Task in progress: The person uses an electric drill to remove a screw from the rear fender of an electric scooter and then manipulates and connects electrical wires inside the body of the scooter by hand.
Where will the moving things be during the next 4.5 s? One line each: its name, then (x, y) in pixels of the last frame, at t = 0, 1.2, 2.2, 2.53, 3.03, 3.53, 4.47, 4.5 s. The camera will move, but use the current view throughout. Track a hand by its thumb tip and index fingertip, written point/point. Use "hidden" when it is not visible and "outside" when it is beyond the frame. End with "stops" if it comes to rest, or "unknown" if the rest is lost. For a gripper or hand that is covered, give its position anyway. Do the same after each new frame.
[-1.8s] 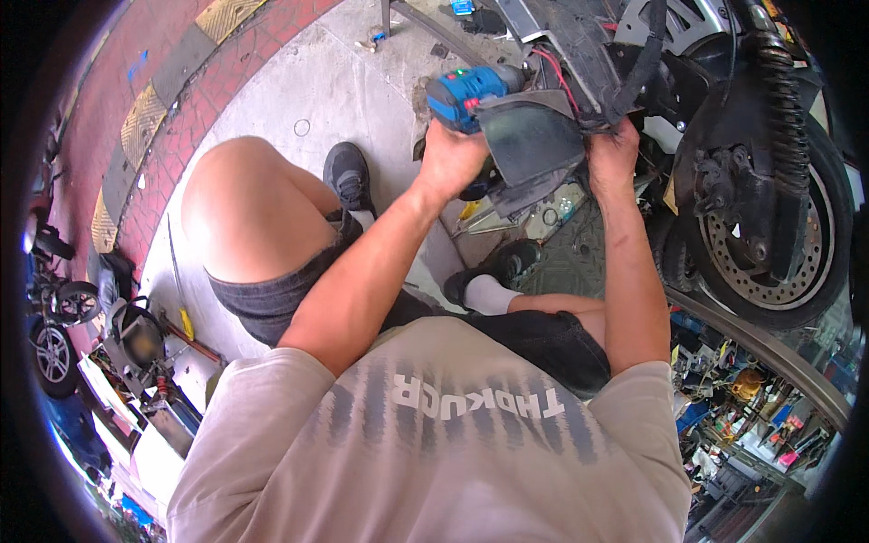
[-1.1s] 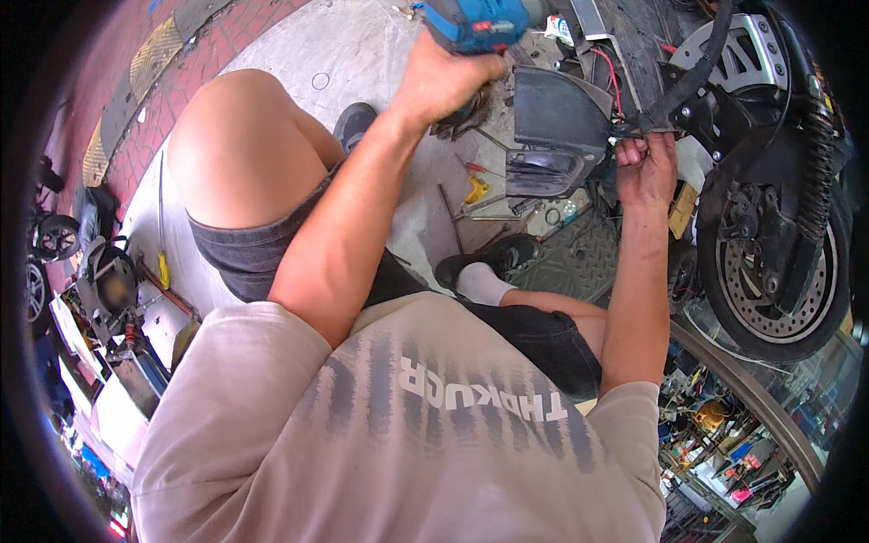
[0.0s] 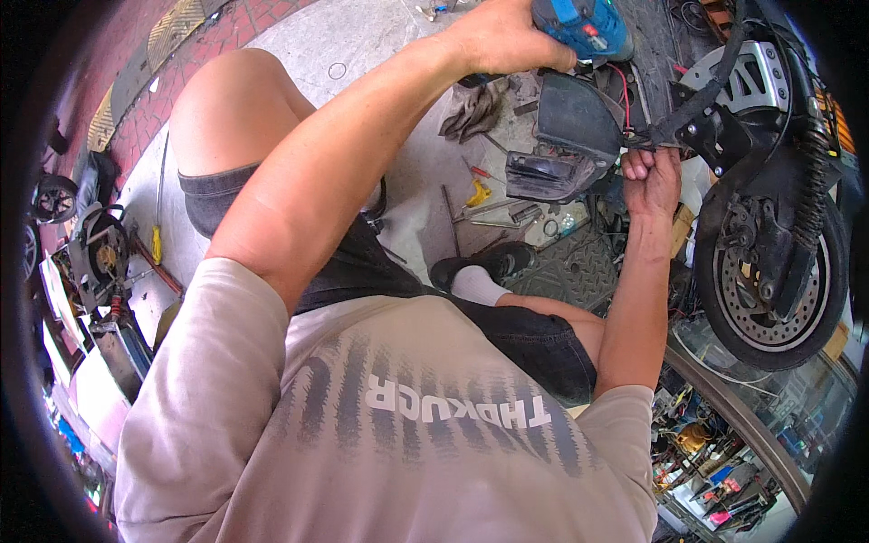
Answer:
blue cordless drill: (584, 27) (581, 54) (580, 58) (575, 54) (577, 59) stops
left hand: (562, 64)/(569, 36) (553, 90)/(554, 65) (560, 92)/(568, 71) (571, 93)/(571, 70) (563, 99)/(560, 77) stops

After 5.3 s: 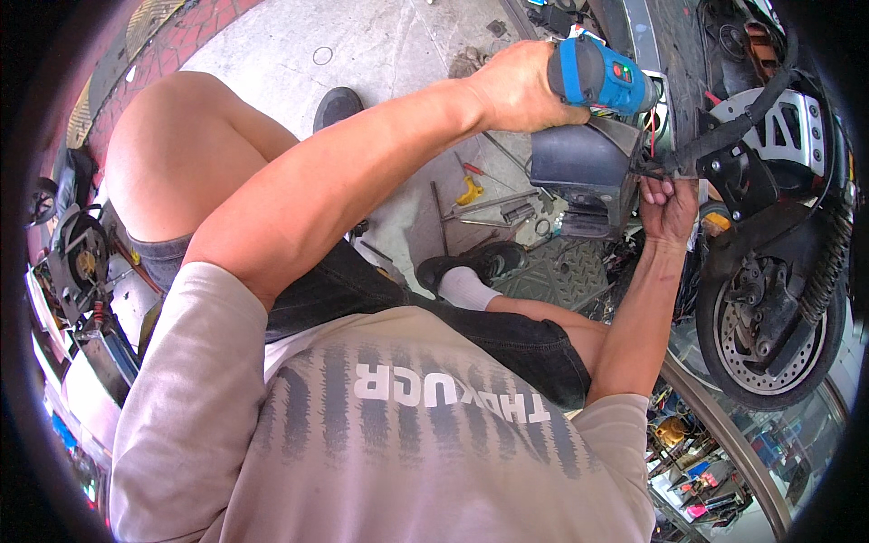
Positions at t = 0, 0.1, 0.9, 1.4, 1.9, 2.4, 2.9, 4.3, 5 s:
blue cordless drill: (602, 77) (602, 78) (603, 76) (591, 70) (578, 59) outside (548, 208) (565, 136) (570, 122)
L-shaped metal socket wrench: hidden hidden hidden (666, 165) (671, 179) (670, 214) hidden (624, 173) (656, 162)
left hand: (581, 119)/(580, 94) (579, 117)/(578, 95) (580, 117)/(579, 95) (580, 114)/(590, 83) (573, 98)/(573, 74) (550, 38)/(552, 23) (567, 273)/(569, 235) (577, 180)/(584, 161) (572, 166)/(583, 148)
right hand: (683, 160)/(674, 150) (683, 160)/(675, 151) (679, 162)/(674, 147) (672, 157)/(667, 156) (659, 169)/(644, 187) (642, 210)/(642, 198) (527, 179)/(534, 140) (627, 193)/(625, 186) (651, 169)/(638, 157)

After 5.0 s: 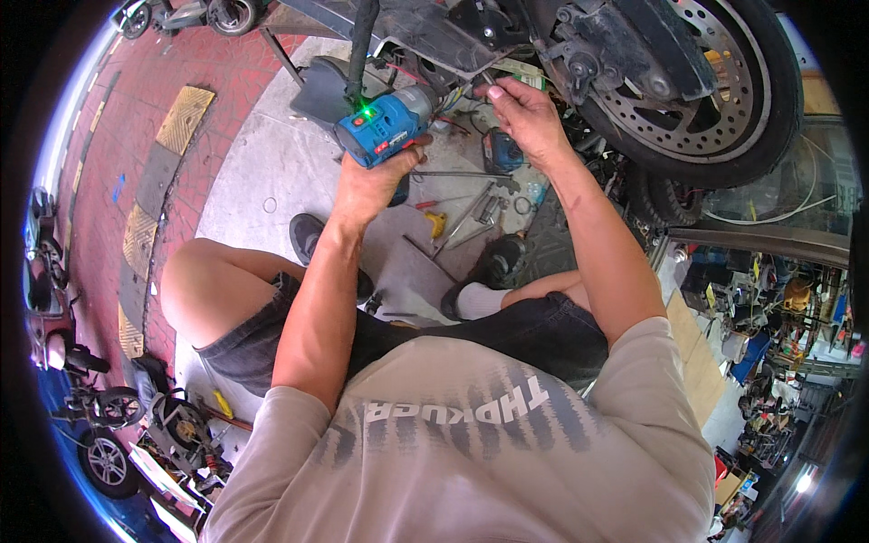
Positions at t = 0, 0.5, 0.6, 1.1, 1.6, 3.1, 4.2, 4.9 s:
blue cordless drill: (387, 128) (390, 135) (391, 137) (390, 137) (390, 138) (398, 143) (390, 145) (389, 143)
L-shaped metal socket wrench: (490, 81) (491, 83) (492, 83) (493, 84) (492, 85) (494, 95) (486, 100) (484, 96)
left hand: (419, 151)/(416, 132) (428, 159)/(423, 144) (429, 160)/(423, 145) (428, 160)/(423, 143) (427, 159)/(421, 145) (431, 162)/(424, 149) (423, 164)/(419, 143) (425, 155)/(414, 143)
right hand: (488, 90)/(478, 92) (485, 90)/(497, 95) (487, 88)/(500, 96) (484, 91)/(494, 88) (484, 93)/(490, 89) (484, 102)/(486, 120) (480, 112)/(486, 127) (475, 109)/(480, 118)

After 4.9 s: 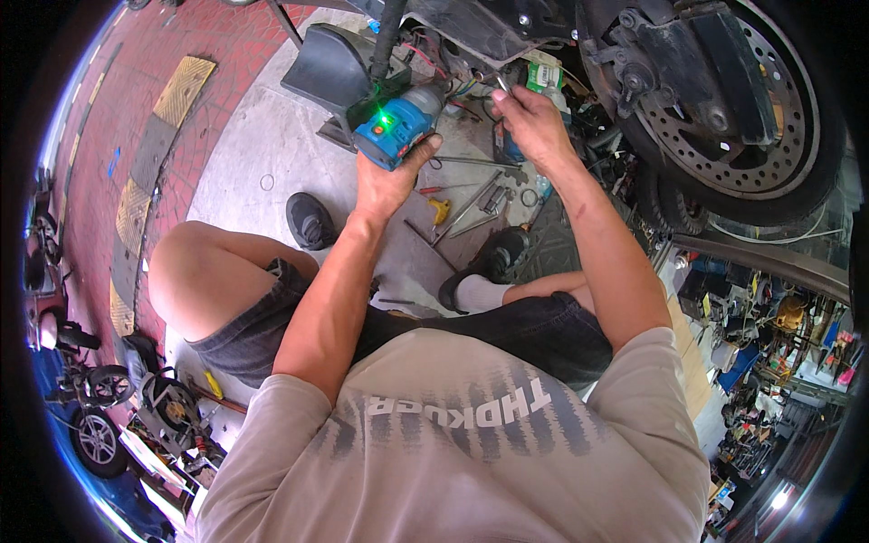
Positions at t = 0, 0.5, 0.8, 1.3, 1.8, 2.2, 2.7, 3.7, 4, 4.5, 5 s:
L-shaped metal socket wrench: (504, 84) (405, 187) (399, 187) (449, 159) (515, 83) (518, 76) (514, 85) stops
left hand: (437, 143)/(425, 128) (423, 152)/(419, 139) (423, 154)/(420, 138) (431, 150)/(423, 130) (441, 152)/(433, 137) (421, 144)/(413, 127) (438, 149)/(432, 130) stops
right hand: (493, 97)/(497, 107) (415, 190)/(398, 140) (415, 191)/(394, 137) (461, 167)/(472, 157) (506, 91)/(504, 89) (507, 82)/(509, 76) (500, 86)/(505, 75) (507, 90)/(508, 77) stops

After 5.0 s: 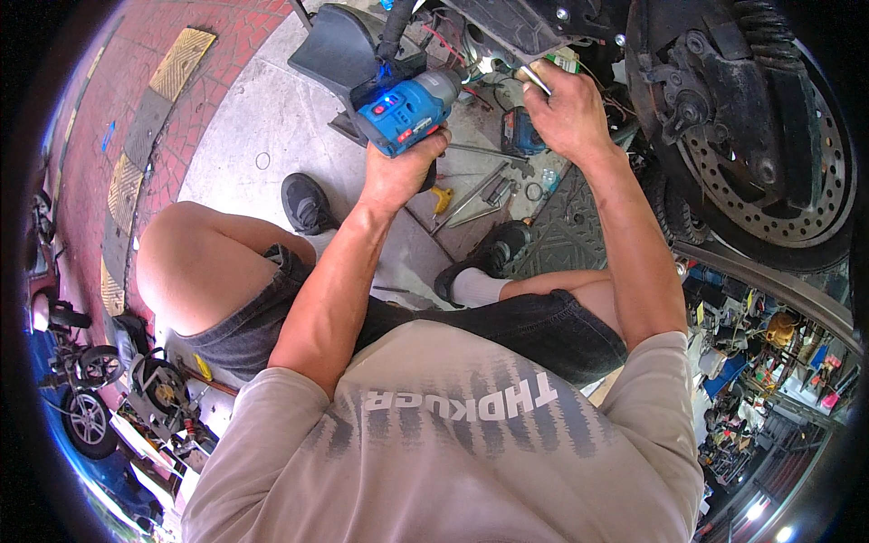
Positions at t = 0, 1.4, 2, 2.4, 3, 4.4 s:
blue cordless drill: (409, 111) (418, 115) (409, 107) (436, 144) (599, 232) hidden
L-shaped metal socket wrench: (538, 81) (544, 65) (560, 168) (563, 161) hidden hidden
left hand: (444, 136)/(441, 124) (463, 143)/(460, 125) (447, 136)/(451, 121) (466, 175)/(460, 158) (492, 214)/(504, 192) outside
right hand: (531, 86)/(530, 75) (539, 74)/(540, 81) (585, 123)/(556, 144) (549, 139)/(523, 144) (610, 224)/(614, 212) (505, 339)/(514, 326)

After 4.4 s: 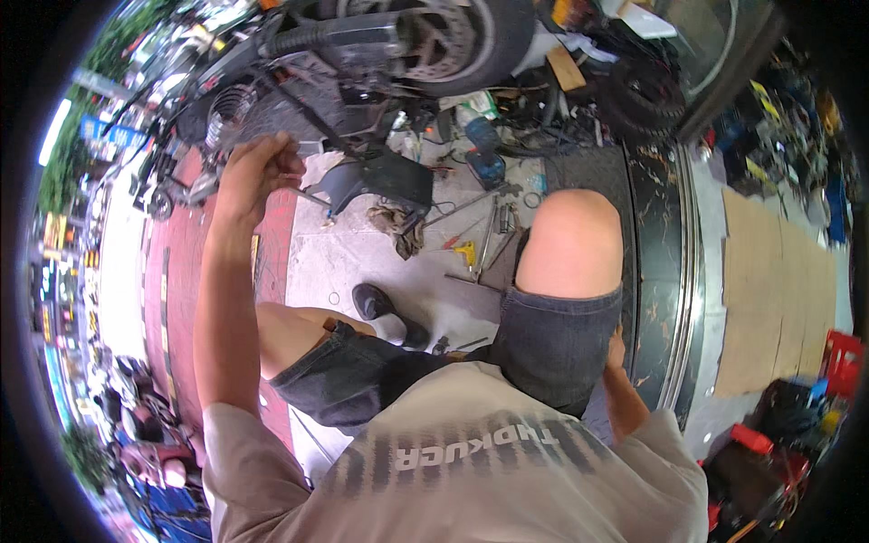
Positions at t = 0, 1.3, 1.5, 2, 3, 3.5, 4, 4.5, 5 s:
black plastic scooter fender: (377, 182) (355, 204) (348, 208) (366, 207) (373, 211) stops
red and black electrical wires: hidden (372, 154) (372, 154) (376, 156) (384, 159) (388, 142) (383, 141) (391, 142) (377, 154)
left hand: (281, 133)/(292, 146) (321, 155)/(325, 165) (306, 159)/(312, 169) (301, 155)/(309, 163) (335, 189)/(341, 174) (371, 161)/(366, 147) (371, 161)/(363, 146) (369, 167)/(363, 148) (360, 162)/(354, 150)
right hand: (601, 333)/(604, 318) (457, 118)/(469, 102) (444, 103)/(457, 90) (420, 106)/(428, 106) (395, 152)/(387, 150) (408, 133)/(402, 137) (403, 115)/(399, 135) (433, 93)/(424, 95) (393, 134)/(387, 137)

